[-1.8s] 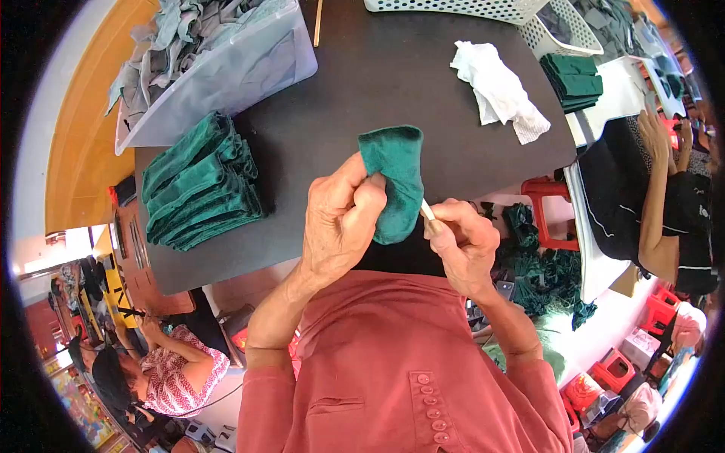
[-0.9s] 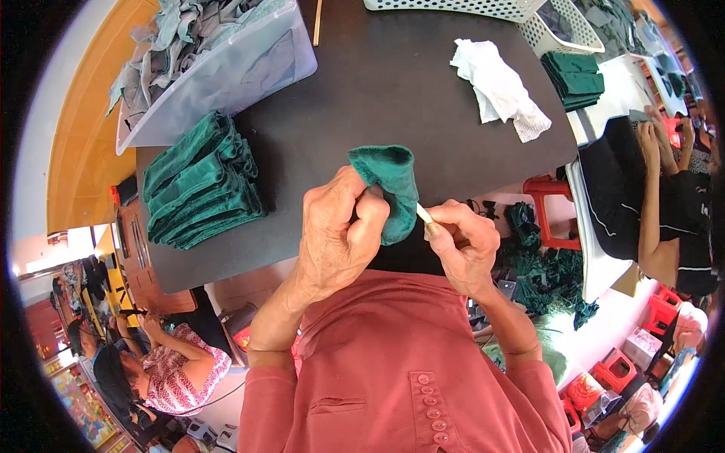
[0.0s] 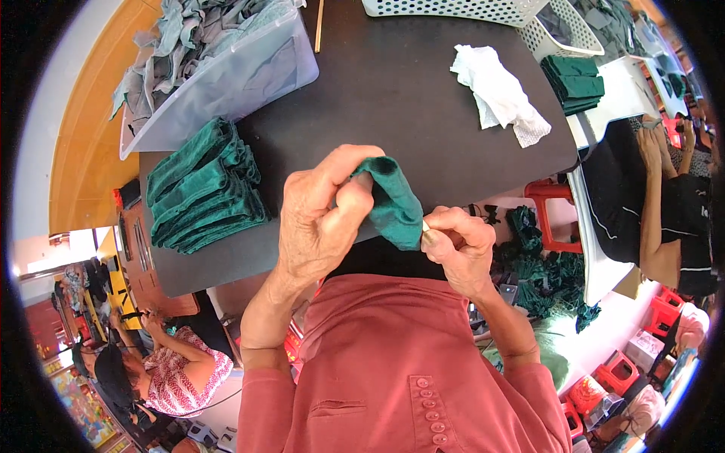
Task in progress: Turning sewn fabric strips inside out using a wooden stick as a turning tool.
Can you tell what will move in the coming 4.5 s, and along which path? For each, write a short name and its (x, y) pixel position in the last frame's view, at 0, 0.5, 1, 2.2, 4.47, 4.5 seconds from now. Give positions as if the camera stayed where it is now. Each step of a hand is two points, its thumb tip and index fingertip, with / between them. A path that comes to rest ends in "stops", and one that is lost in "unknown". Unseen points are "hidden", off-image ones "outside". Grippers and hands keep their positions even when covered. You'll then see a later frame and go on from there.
green velvet fabric strip: (395, 204) (391, 197) (393, 191) stops
pale wooden turning stick: (428, 230) (425, 223) (423, 217) (426, 197) (418, 208) (419, 210)
left hand: (354, 178)/(378, 167) (356, 172)/(376, 173) (355, 179)/(363, 175) (350, 177)/(370, 166) (362, 179)/(364, 185) (362, 180)/(365, 187)
right hand: (423, 234)/(417, 226) (420, 229)/(416, 221) (420, 224)/(415, 216) (418, 206)/(420, 194) (419, 207)/(413, 211) (422, 206)/(416, 209)

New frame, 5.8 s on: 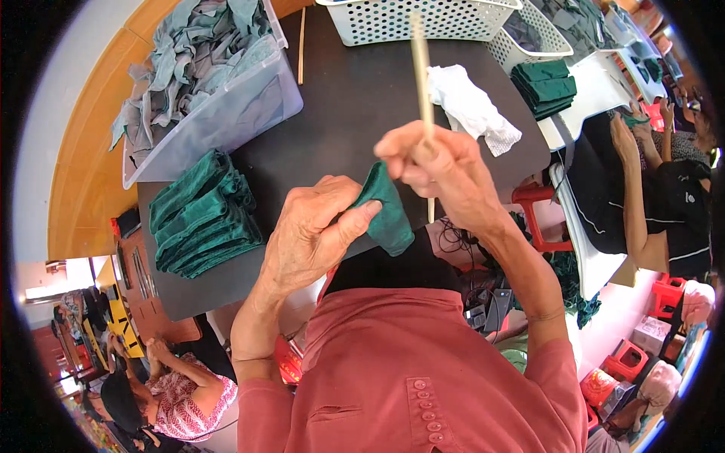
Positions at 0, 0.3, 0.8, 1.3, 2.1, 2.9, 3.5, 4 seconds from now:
green velvet fabric strip: (385, 211) (383, 205) (368, 195) (347, 165) (308, 183) (346, 169) (364, 201) (371, 183)
pale wooden turning stick: (426, 119) (414, 125) (416, 146) (416, 136) (416, 193) (400, 215) (401, 211) (409, 211)
left hand: (376, 211)/(347, 217) (339, 166)/(348, 191) (329, 149)/(348, 176) (333, 169)/(362, 177) (280, 170)/(308, 214) (356, 196)/(360, 184) (353, 168)/(360, 152) (374, 180)/(387, 158)
right hand: (410, 142)/(386, 157) (385, 152)/(369, 169) (393, 151)/(376, 164) (396, 137)/(382, 145) (415, 202)/(413, 188) (398, 212)/(384, 231) (398, 215)/(394, 212) (403, 216)/(404, 208)

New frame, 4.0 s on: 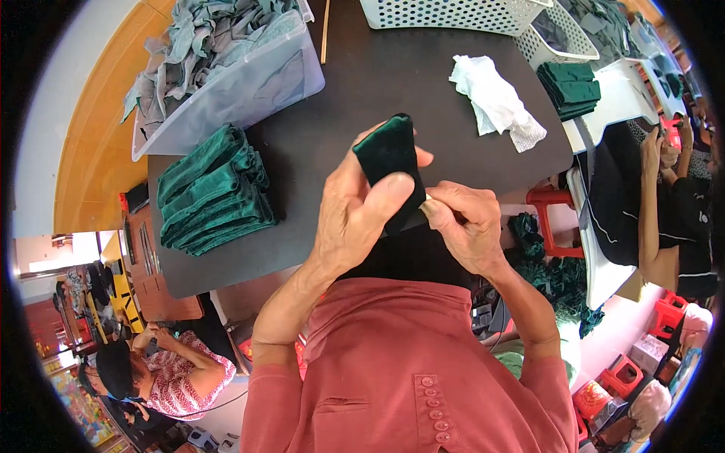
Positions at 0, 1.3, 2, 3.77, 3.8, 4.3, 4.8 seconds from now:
green velvet fabric strip: (393, 168) (395, 186) (396, 190) (398, 197) (398, 197) (392, 205) (398, 214)
left hand: (398, 163)/(412, 143) (363, 155)/(380, 161) (358, 168)/(383, 163) (359, 164)/(372, 153) (358, 165)/(371, 153) (354, 163)/(370, 152) (362, 158)/(374, 157)
right hand: (423, 205)/(424, 197) (423, 207)/(420, 205) (419, 211)/(410, 219) (420, 207)/(416, 203) (422, 206)/(418, 200) (412, 213)/(413, 236) (412, 212)/(408, 221)

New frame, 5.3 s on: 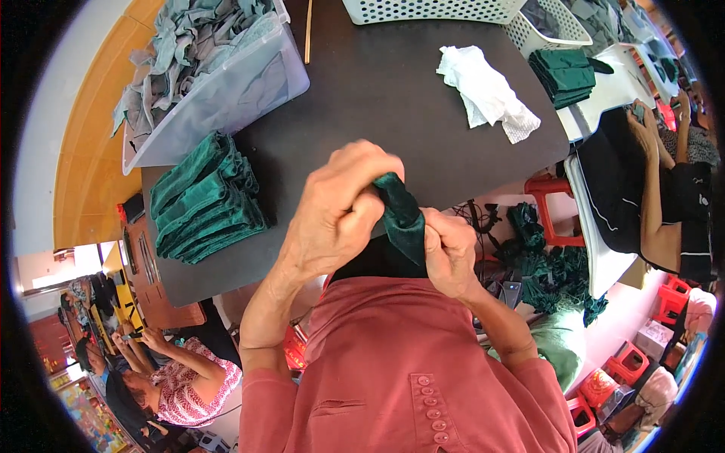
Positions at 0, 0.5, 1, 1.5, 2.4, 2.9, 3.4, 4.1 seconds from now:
green velvet fabric strip: (403, 217) (396, 215) (389, 216) (380, 222) (395, 218) (405, 235) (410, 231) (408, 238)
left hand: (373, 200)/(388, 190) (379, 219)/(378, 174) (352, 214)/(372, 193) (349, 207)/(356, 204) (369, 197)/(369, 197) (384, 204)/(382, 207) (381, 190)/(395, 167) (377, 200)/(390, 196)
right hand: (419, 223)/(417, 234) (414, 228)/(414, 212) (409, 225)/(405, 206) (405, 230)/(407, 217) (401, 223)/(402, 221) (406, 227)/(393, 234) (406, 229)/(383, 246) (407, 229)/(397, 256)

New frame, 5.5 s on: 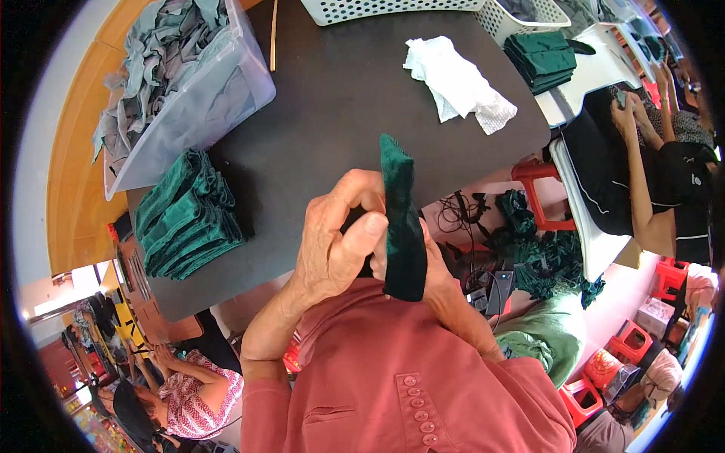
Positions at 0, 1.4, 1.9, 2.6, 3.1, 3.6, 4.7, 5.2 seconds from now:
green velvet fabric strip: (402, 220) (316, 216) (305, 218) (313, 217) (298, 192) (312, 216) (116, 229) (138, 240)
pale wooden turning stick: hidden (380, 139) (386, 128) (330, 137) (303, 132) (298, 129) (109, 170) (169, 236)
left hand: (385, 217)/(381, 194) (294, 149)/(330, 161) (285, 149)/(314, 172) (314, 158)/(328, 153) (302, 166)/(303, 136) (322, 186)/(333, 194) (117, 231)/(107, 219) (146, 250)/(141, 238)
right hand: (396, 226)/(388, 247) (349, 133)/(345, 146) (366, 107)/(353, 126) (308, 151)/(314, 149) (279, 100)/(288, 107) (299, 155)/(316, 149) (166, 151)/(162, 138) (200, 206)/(185, 205)

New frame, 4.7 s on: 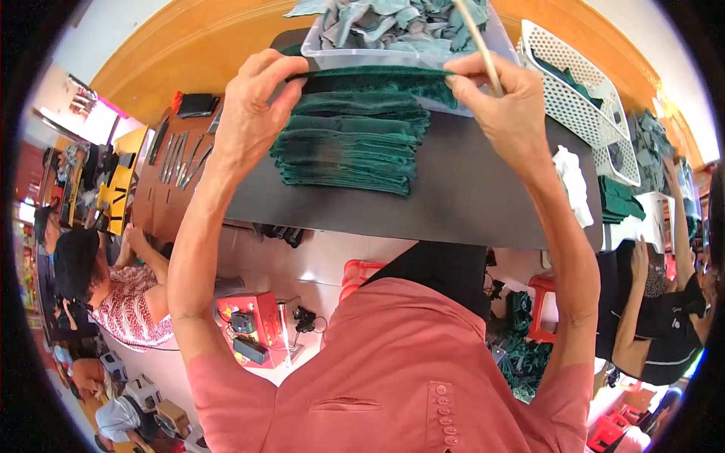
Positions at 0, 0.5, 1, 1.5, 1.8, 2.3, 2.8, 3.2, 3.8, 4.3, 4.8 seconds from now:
green velvet fabric strip: (374, 82) (345, 111) (341, 115) (328, 77) (344, 112) (347, 142) (339, 139) (335, 153) (351, 146) stops
pale wooden turning stick: (489, 66) (423, 141) (434, 107) (403, 90) (417, 111) (422, 152) (403, 151) (427, 174) (531, 181) (530, 173) (530, 173)
left hand: (293, 84)/(299, 65) (275, 129)/(287, 115) (279, 93)/(284, 90) (273, 59)/(284, 50) (296, 100)/(295, 93) (288, 138)/(290, 132) (280, 137)/(284, 129) (271, 137)/(274, 134) (457, 198)/(477, 188) (543, 211)/(556, 205) (564, 179)/(561, 178)
right hand: (450, 86)/(446, 75) (405, 140)/(406, 129) (411, 114)/(409, 108) (382, 103)/(383, 78) (402, 121)/(400, 101) (410, 155)/(400, 140) (383, 159)/(384, 144) (388, 180)/(402, 169) (516, 159)/(520, 157) (557, 173)/(564, 171) (570, 188)/(570, 186)

